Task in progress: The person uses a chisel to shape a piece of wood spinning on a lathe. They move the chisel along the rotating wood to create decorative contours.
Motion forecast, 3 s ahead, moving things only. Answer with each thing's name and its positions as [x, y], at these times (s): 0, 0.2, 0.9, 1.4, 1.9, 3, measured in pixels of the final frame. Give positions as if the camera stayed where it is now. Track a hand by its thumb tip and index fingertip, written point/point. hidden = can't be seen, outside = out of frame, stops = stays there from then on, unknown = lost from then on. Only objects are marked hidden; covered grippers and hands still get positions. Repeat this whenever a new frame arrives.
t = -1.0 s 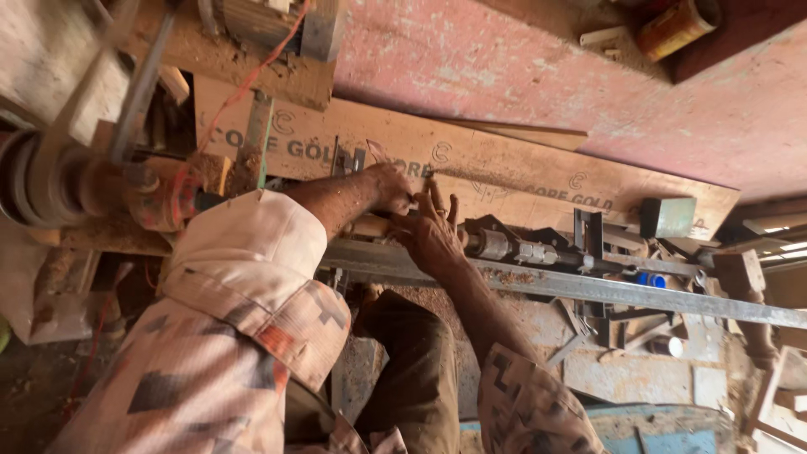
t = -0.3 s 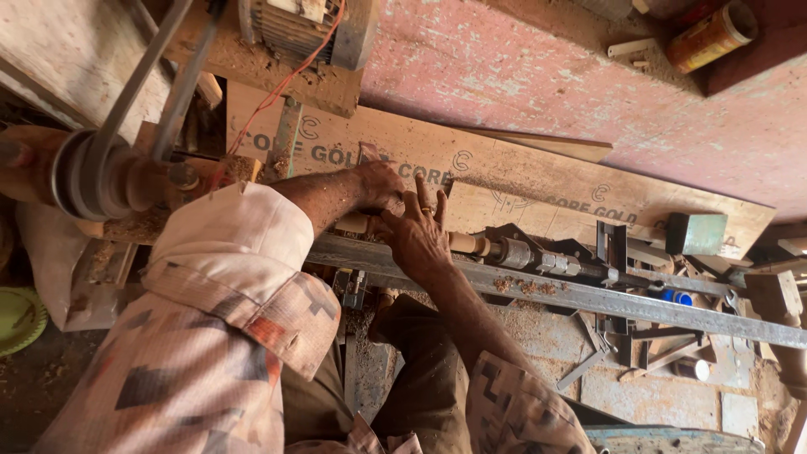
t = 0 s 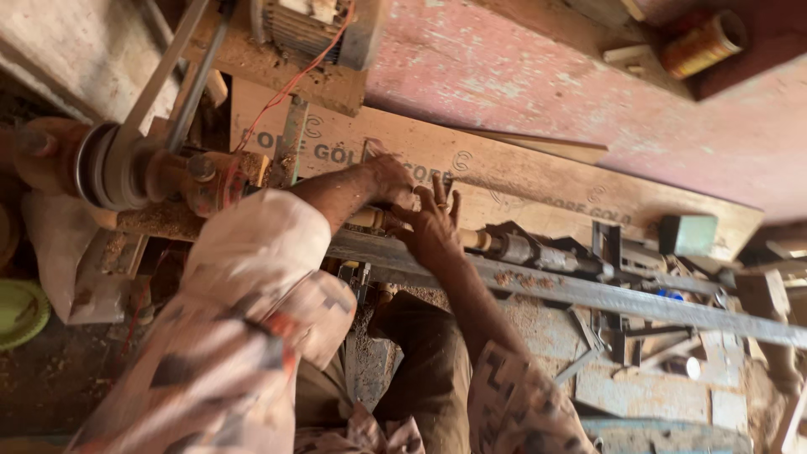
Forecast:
left hand: [418, 196]/[391, 198] [423, 176]/[391, 179] [406, 198]/[389, 185] [391, 186]/[386, 177] [375, 182]/[384, 184] [378, 188]/[390, 185]
right hand: [393, 234]/[393, 213] [413, 232]/[411, 213] [373, 230]/[380, 199] [412, 215]/[411, 196] [388, 220]/[386, 193] [389, 210]/[380, 188]

